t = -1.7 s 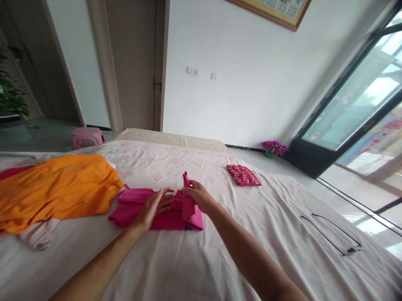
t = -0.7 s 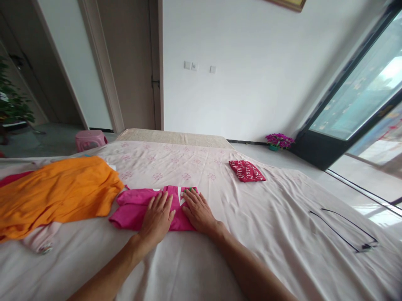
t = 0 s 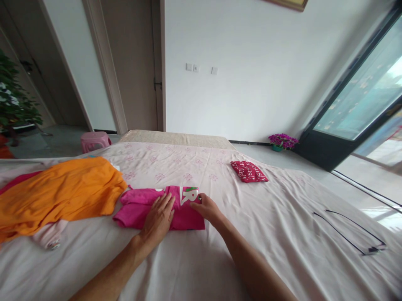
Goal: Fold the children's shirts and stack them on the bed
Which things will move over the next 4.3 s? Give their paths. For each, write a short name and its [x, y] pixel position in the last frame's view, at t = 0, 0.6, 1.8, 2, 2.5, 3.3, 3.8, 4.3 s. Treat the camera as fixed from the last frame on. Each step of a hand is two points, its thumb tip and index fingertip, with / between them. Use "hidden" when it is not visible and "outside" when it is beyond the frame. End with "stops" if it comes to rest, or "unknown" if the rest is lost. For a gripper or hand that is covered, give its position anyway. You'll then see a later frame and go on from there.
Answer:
pink printed children's shirt: [173, 207] [202, 200] [182, 198] [178, 199] [176, 200] [181, 202] [186, 200] [185, 200]
left hand: [172, 209]/[176, 197] [166, 199]/[171, 192] [182, 206]/[185, 191] [171, 206]/[177, 193] [166, 200]/[170, 195] [163, 205]/[165, 196] [169, 202]/[175, 193] [183, 197]/[183, 186]
right hand: [190, 203]/[193, 201] [226, 188]/[224, 182] [189, 191]/[188, 178] [183, 201]/[185, 186] [181, 207]/[181, 191] [191, 192]/[195, 192] [195, 194]/[196, 188] [187, 194]/[187, 183]

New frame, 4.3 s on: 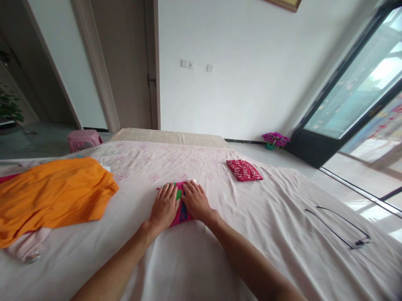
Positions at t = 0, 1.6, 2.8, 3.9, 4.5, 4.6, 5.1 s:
pink printed children's shirt: [180, 203] [237, 171] [247, 168] stops
left hand: [177, 198]/[178, 187] [159, 196]/[160, 190] [159, 197]/[161, 191] [159, 198]/[164, 192] [160, 199]/[165, 194] [160, 199]/[165, 194] [152, 201]/[158, 192]
right hand: [182, 195]/[182, 184] [241, 166]/[238, 162] [235, 163]/[236, 159] [201, 202]/[202, 190] stops

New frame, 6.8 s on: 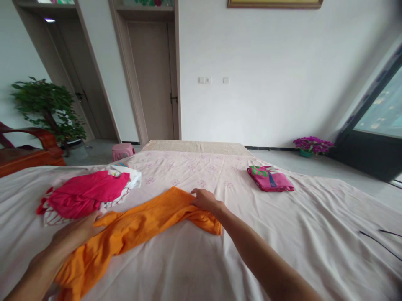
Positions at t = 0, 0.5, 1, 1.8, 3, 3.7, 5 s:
orange children's T-shirt: [138, 227] [182, 157] [194, 181] [201, 194] [200, 197] [197, 197] [196, 197]
left hand: [102, 224]/[100, 219] [133, 166]/[133, 165] [164, 201]/[165, 194] [159, 214]/[157, 216] [174, 202]/[173, 190] [164, 198]/[162, 189] [156, 199]/[157, 199]
right hand: [194, 201]/[193, 193] [230, 153]/[228, 151] [231, 192]/[233, 185] unknown

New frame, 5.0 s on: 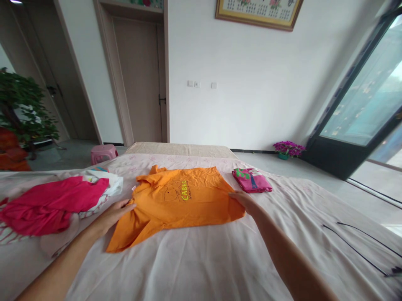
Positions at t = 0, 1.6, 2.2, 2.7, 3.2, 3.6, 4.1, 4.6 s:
orange children's T-shirt: [181, 201] [179, 188] [182, 196] [181, 198] [180, 197] [179, 197] [182, 193] [184, 193]
left hand: [138, 206]/[139, 205] [135, 206]/[137, 198] [125, 219]/[130, 216] [159, 199]/[157, 188] [124, 212]/[125, 212] [123, 230]/[122, 231] [133, 196]/[135, 190] [138, 210]/[140, 198]

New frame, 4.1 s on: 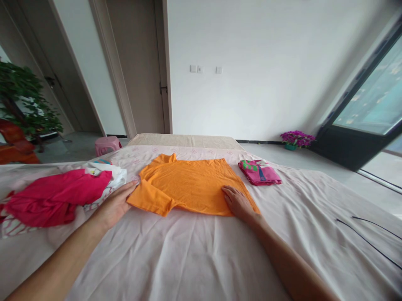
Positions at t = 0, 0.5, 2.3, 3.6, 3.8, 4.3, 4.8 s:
orange children's T-shirt: [187, 186] [189, 187] [189, 185] [189, 196] stops
left hand: [136, 190]/[139, 183] [143, 203]/[144, 191] [142, 180]/[149, 182] unknown
right hand: [225, 195]/[221, 189] [246, 218]/[231, 208] [238, 186]/[237, 186] [245, 203]/[245, 201] [245, 197]/[244, 196] [239, 191]/[239, 192] [239, 194]/[239, 191]

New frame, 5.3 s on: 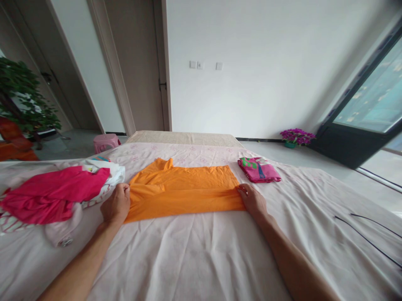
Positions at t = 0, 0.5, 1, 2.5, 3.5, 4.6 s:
left hand: [128, 188]/[127, 187] [136, 195]/[140, 190] [126, 198]/[121, 196] [146, 189]/[152, 181] [172, 210]/[179, 200] [171, 219]/[176, 201]
right hand: [240, 189]/[239, 187] [240, 191]/[238, 185] [235, 195]/[231, 188] [237, 195]/[233, 188] [229, 200]/[229, 188] [219, 197]/[219, 185]

